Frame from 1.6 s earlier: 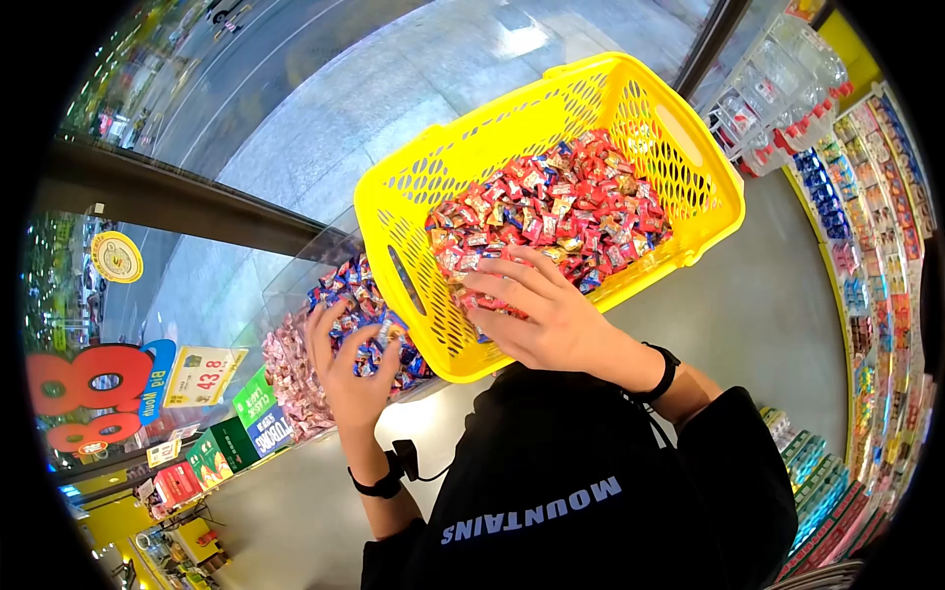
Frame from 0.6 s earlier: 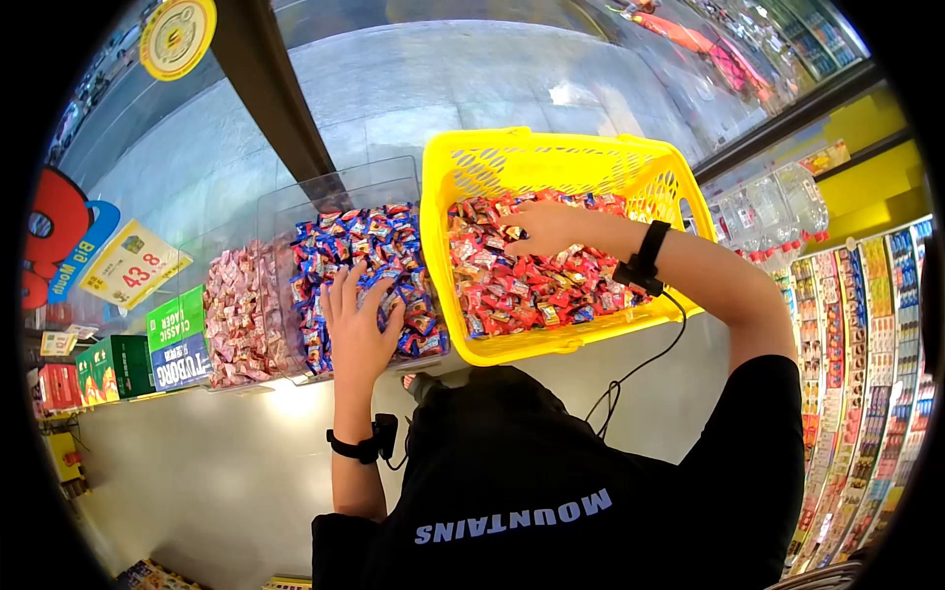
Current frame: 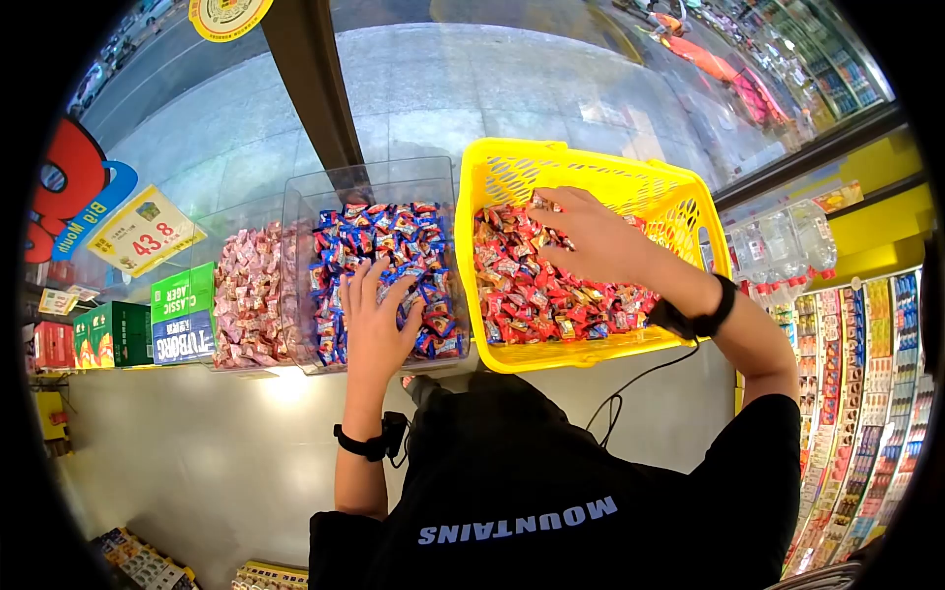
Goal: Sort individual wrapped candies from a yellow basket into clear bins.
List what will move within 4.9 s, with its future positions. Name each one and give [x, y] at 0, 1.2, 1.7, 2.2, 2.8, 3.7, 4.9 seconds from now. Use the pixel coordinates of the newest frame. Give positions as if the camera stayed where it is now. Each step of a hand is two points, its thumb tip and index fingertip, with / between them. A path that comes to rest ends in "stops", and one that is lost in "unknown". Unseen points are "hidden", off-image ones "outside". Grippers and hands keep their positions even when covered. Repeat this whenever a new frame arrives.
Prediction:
pink wrapped candy: [534, 240] [480, 349] [355, 363] hidden hidden hidden hidden
left hand: [416, 304]/[410, 280] [470, 360]/[470, 340] [360, 373]/[342, 358] [296, 325]/[273, 294] [270, 305]/[241, 270] [628, 241]/[638, 189] [546, 256]/[541, 239]
right hand: [545, 254]/[530, 212] [499, 354]/[492, 335] [434, 370]/[415, 346] [437, 331]/[424, 305] [452, 344]/[443, 318] [688, 306]/[695, 281] [686, 304]/[693, 283]

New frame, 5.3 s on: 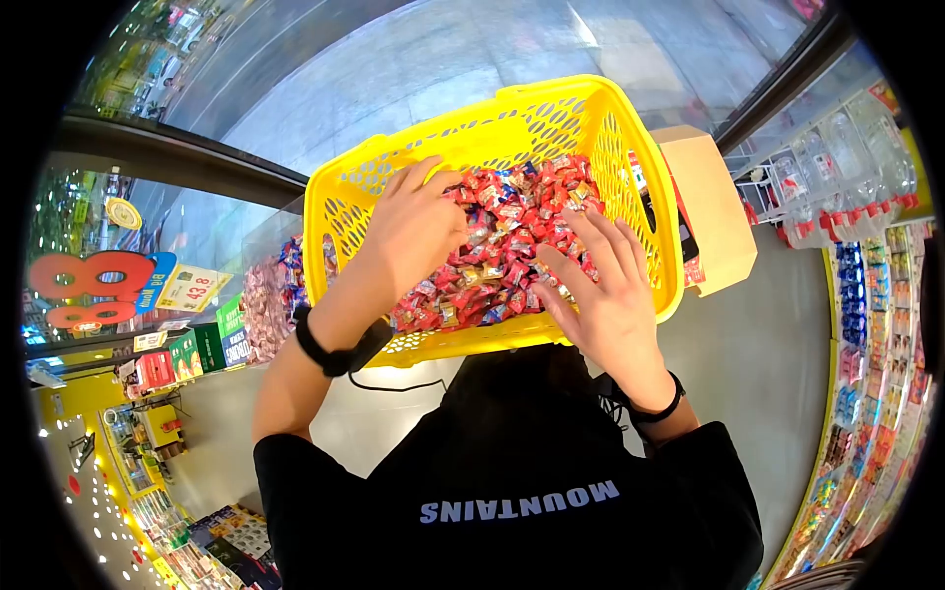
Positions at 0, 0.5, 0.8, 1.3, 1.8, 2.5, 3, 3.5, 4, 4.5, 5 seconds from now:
blue wrapped candy: hidden [364, 351] [291, 330] hidden hidden hidden hidden hidden hidden hidden hidden
blue and red wrapped candy: hidden hidden hidden hidden [464, 220] [458, 218] [362, 330] [287, 310] hidden hidden hidden
pink wrapped candy: hidden hidden hidden hidden hidden hidden hidden hidden hidden [458, 225] [359, 283]
left hand: [458, 237]/[454, 230] [344, 357]/[340, 353] [283, 335]/[278, 335] [325, 298]/[306, 279] [351, 300]/[332, 269] [322, 297]/[299, 270] [365, 342]/[354, 321] [294, 303]/[291, 310] [328, 308]/[316, 309] stops
right hand: [541, 289]/[546, 254] [389, 357]/[383, 350] [357, 334]/[348, 317] [370, 336]/[358, 318] [465, 233]/[461, 217] [461, 233]/[466, 222] [368, 340]/[361, 321] [378, 324]/[370, 305] [413, 266]/[415, 251] [457, 238]/[465, 229] [362, 290]/[365, 276]

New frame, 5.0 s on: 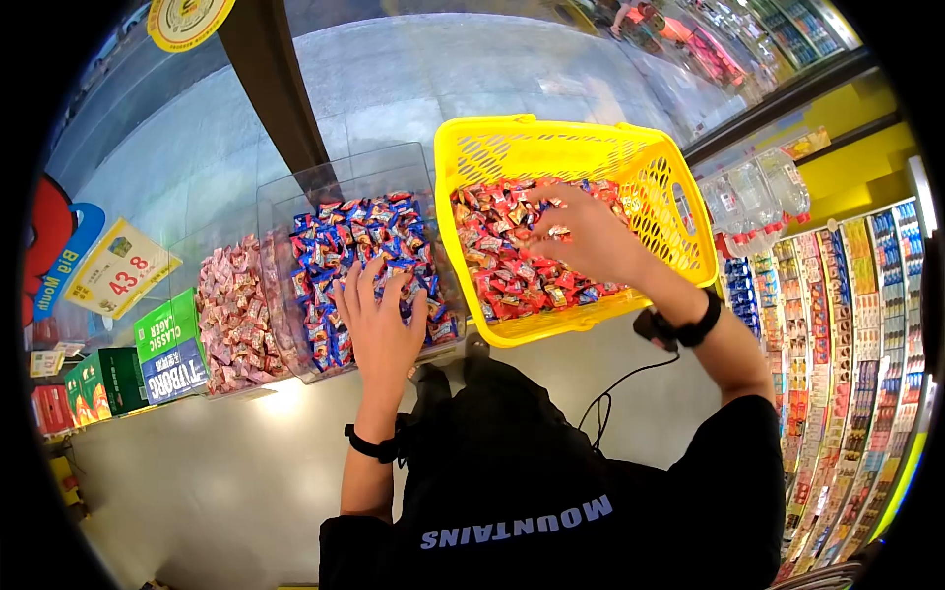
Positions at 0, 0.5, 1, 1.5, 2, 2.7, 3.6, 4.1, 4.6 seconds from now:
pink wrapped candy: [529, 246] [536, 345] [479, 380] [266, 396] [214, 322] hidden hidden hidden hidden
left hand: [418, 295]/[405, 280] [525, 358]/[517, 344] [468, 385]/[454, 379] [261, 404]/[251, 398] [220, 327]/[205, 304] [386, 361]/[379, 318] [531, 286]/[534, 239] [532, 284]/[529, 242] [557, 301]/[552, 262]
right hand: [536, 252]/[539, 238] [554, 352]/[554, 335] [489, 387]/[491, 366] [280, 398]/[280, 392] [286, 382]/[271, 365] [435, 376]/[420, 349] [571, 224]/[558, 210] [548, 229]/[546, 213] [592, 280]/[594, 263]

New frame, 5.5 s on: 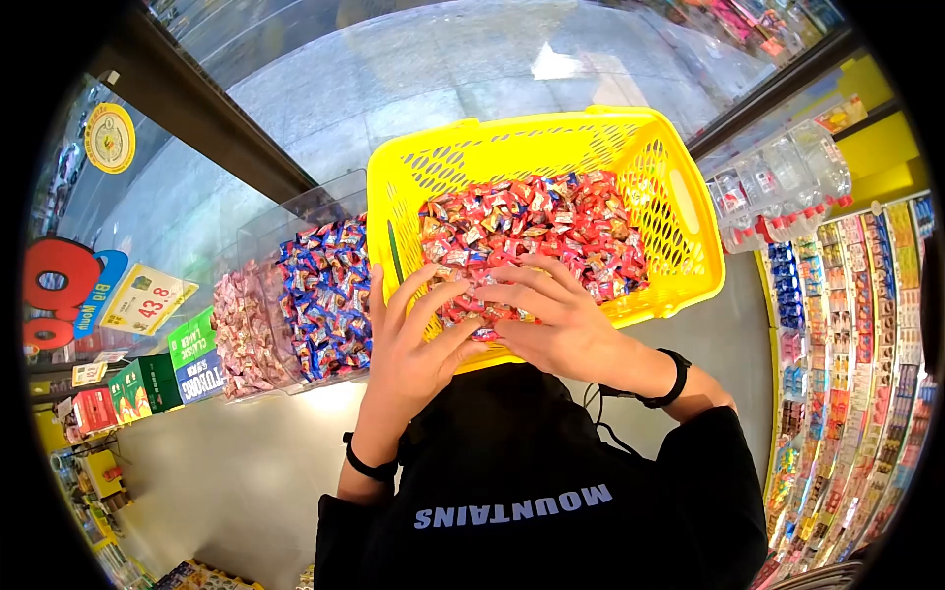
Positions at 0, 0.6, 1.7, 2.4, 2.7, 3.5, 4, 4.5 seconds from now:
blue and red wrapped candy: [486, 335] [340, 305] hidden hidden hidden hidden hidden hidden
blue and red wrapped candy: hidden hidden [489, 326] [465, 328] [328, 284] hidden hidden hidden
left hand: [478, 345]/[475, 320] [352, 305]/[337, 304] [482, 335]/[465, 316] [450, 337]/[431, 324] [328, 290]/[319, 293] [393, 316]/[352, 274] [346, 292]/[331, 277] [484, 324]/[470, 288]
right hand: [507, 339]/[503, 325] [523, 235]/[496, 219] [501, 335]/[489, 306] [497, 333]/[485, 318] [520, 273]/[510, 252] [535, 239]/[521, 218] [531, 248]/[529, 234] [543, 336]/[510, 308]

